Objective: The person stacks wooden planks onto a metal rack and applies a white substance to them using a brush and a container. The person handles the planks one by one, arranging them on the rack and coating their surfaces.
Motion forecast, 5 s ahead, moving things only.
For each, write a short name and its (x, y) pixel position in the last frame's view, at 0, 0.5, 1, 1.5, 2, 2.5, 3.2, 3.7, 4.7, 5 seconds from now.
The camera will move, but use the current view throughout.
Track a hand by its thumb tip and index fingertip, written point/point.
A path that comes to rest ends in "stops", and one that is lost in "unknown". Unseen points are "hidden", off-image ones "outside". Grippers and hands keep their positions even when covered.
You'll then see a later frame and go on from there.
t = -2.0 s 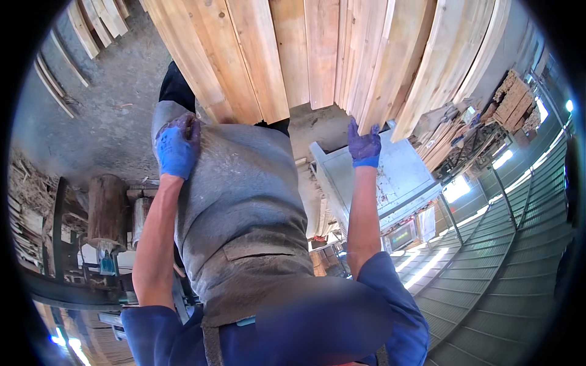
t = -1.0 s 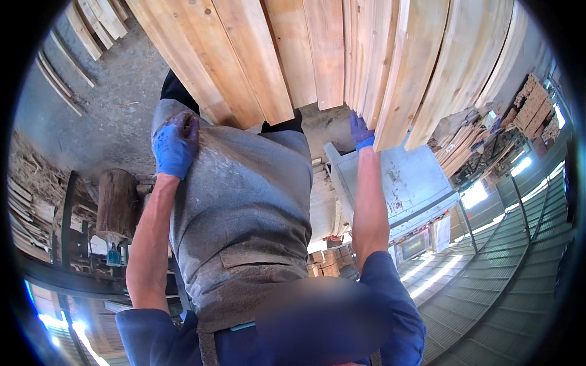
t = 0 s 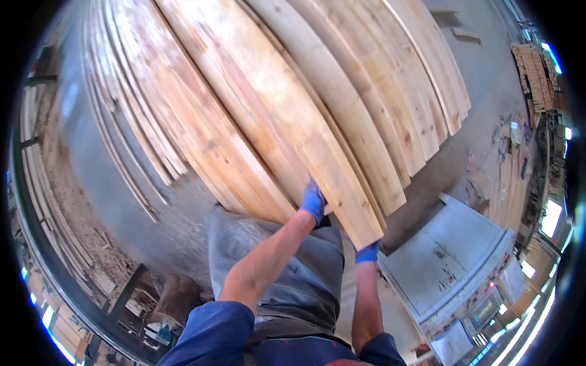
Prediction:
bundle of long wooden planks: (279, 110) (197, 66) (189, 38) (165, 21) (130, 51) (90, 87) (65, 121) (70, 125) (69, 114) (72, 115)
long thin pale wooden plank: hidden hidden hidden hidden hidden (61, 115) outside hidden hidden hidden
left hand: (314, 173)/(329, 175) (301, 213)/(318, 206) (312, 212)/(310, 204) (268, 174)/(283, 177) (204, 202)/(245, 195) (210, 216)/(242, 210) (158, 228)/(180, 224) (145, 232)/(166, 225) (140, 239)/(163, 229) (144, 235)/(164, 226)
right hand: (376, 228)/(369, 221) (344, 247)/(343, 227) (339, 232)/(343, 214) (338, 232)/(343, 214) (298, 246)/(305, 230) (206, 296)/(209, 260) (390, 217)/(418, 181) (180, 268)/(186, 254) (155, 241)/(157, 239) (156, 241)/(157, 240)

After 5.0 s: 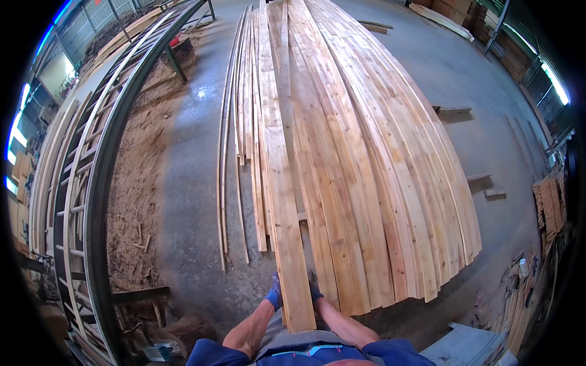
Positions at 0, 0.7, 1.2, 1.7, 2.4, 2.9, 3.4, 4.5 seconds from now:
bundle of long wooden planks: (277, 156) (281, 164) (254, 185) (167, 174) (141, 164) (126, 170) (94, 194) (65, 244)
left hand: (276, 270)/(296, 272) (280, 268)/(300, 270) (246, 265)/(266, 268) (163, 281)/(179, 283) (131, 301)/(145, 305) (110, 260)/(122, 269) (88, 290)/(97, 296) (58, 265)/(58, 267)
right hand: (301, 276)/(293, 278) (304, 275)/(298, 276) (265, 281)/(260, 285) (188, 275)/(190, 284) (157, 196)/(153, 199) (123, 230)/(118, 229) (78, 243)/(80, 248) (64, 242)/(65, 241)

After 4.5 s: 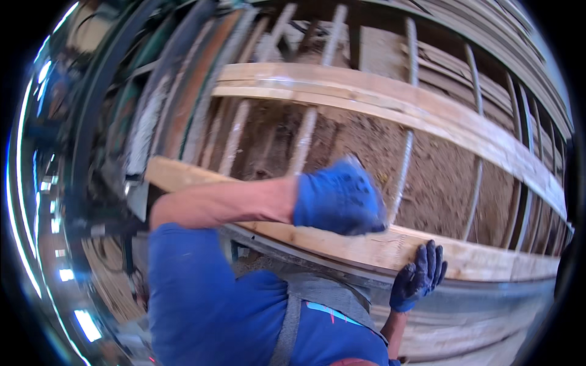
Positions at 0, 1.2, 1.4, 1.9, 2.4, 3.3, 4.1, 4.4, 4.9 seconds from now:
bundle of long wooden planks: (412, 252) (384, 208) (381, 200) (343, 193) (349, 207) (380, 216) (388, 203) (387, 195) (370, 214)
left hand: (365, 228)/(359, 221) (364, 285)/(356, 280) (299, 278)/(296, 266) (178, 177)/(179, 174) (190, 184)/(194, 183) (284, 250)/(269, 218) (295, 253)/(282, 219) (250, 235)/(237, 213) (198, 187)/(187, 177)
right hand: (412, 263)/(420, 249) (415, 232)/(422, 230) (399, 220)/(409, 217) (347, 194)/(345, 192) (347, 201)/(343, 204) (336, 192)/(345, 189) (340, 180)/(356, 181) (343, 180)/(357, 180) (337, 182)/(348, 180)

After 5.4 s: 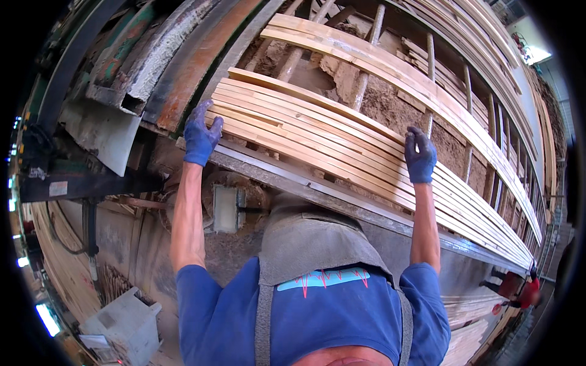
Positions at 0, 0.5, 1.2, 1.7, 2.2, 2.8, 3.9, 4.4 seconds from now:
bundle of long wooden planks: (389, 169) (422, 195) (455, 209) (455, 209) (455, 209) (455, 209) (455, 209) (385, 169)
long knotty wooden plank: (375, 188) (408, 206) (516, 206) (502, 192) (482, 198) (476, 176) (448, 175) (383, 139)
left hand: (219, 118)/(211, 103) (211, 114)/(210, 102) (359, 102)/(392, 41) (342, 67)/(399, 45) (318, 93)/(352, 70) (304, 102)/(336, 68) (300, 91)/(304, 85) (351, 109)/(345, 110)
right hand: (411, 135)/(411, 130) (400, 196)/(409, 185) (486, 169)/(489, 169) (468, 144)/(470, 139) (434, 149)/(437, 146) (398, 142)/(412, 111) (391, 141)/(390, 139) (414, 149)/(415, 153)

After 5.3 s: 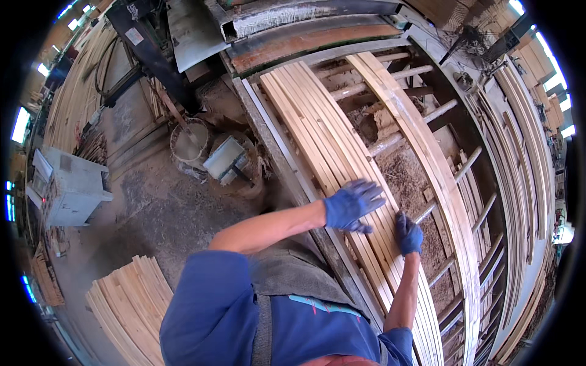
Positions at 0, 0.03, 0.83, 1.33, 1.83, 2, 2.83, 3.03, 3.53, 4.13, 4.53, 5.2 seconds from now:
teal box-shaped glue applicator with handle: (225, 159) (225, 159) (225, 159) (222, 151) (357, 194) (412, 258) (285, 44) (302, 67) (398, 272) (265, 45) (320, 99) (439, 325)
left hand: (374, 221)/(382, 194) (369, 226)/(380, 198) (213, 234)/(213, 227) (201, 287)/(208, 290) (222, 250)/(228, 249) (233, 261)/(238, 262) (216, 264)/(221, 264) (214, 253)/(219, 253) (243, 279)/(246, 277) (224, 240)/(228, 241) (287, 268)/(293, 266) outside
right hand: (401, 216)/(400, 221) (400, 217)/(400, 223) (250, 176)/(256, 169) (225, 163)/(234, 162) (362, 226)/(358, 223) (411, 278)/(409, 275) (288, 58)/(298, 68) (310, 89)/(316, 97) (397, 289)/(399, 282) (268, 59)/(276, 60) (333, 120)/(341, 130) (436, 338)/(434, 335)

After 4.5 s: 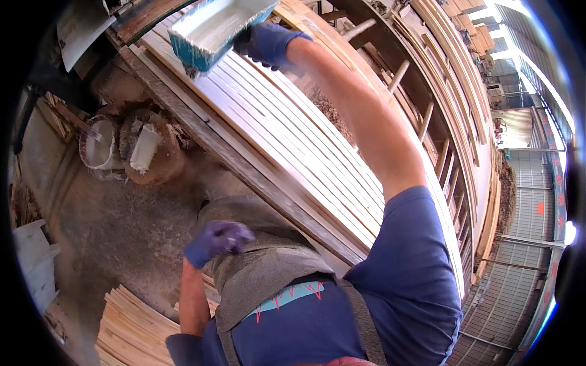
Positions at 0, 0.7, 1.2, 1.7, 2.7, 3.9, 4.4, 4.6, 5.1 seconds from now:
teal box-shaped glue applicator with handle: (220, 29) (427, 251) (442, 274) (452, 298) (455, 315) (456, 319) stops
left hand: (240, 240)/(246, 234) (417, 313)/(415, 307) (401, 309)/(399, 304) (357, 330)/(358, 328) (393, 344)/(395, 342) (414, 341)/(413, 340) (415, 342)/(415, 342) (418, 340)/(417, 340) (420, 337)/(419, 337)
right hand: (239, 46)/(251, 58) (425, 254)/(421, 251) (434, 269)/(432, 265) (446, 295)/(445, 292) (452, 313)/(451, 311) (454, 318)/(455, 317) (455, 320)/(455, 319) (455, 319)/(455, 318) (454, 325)/(454, 324)

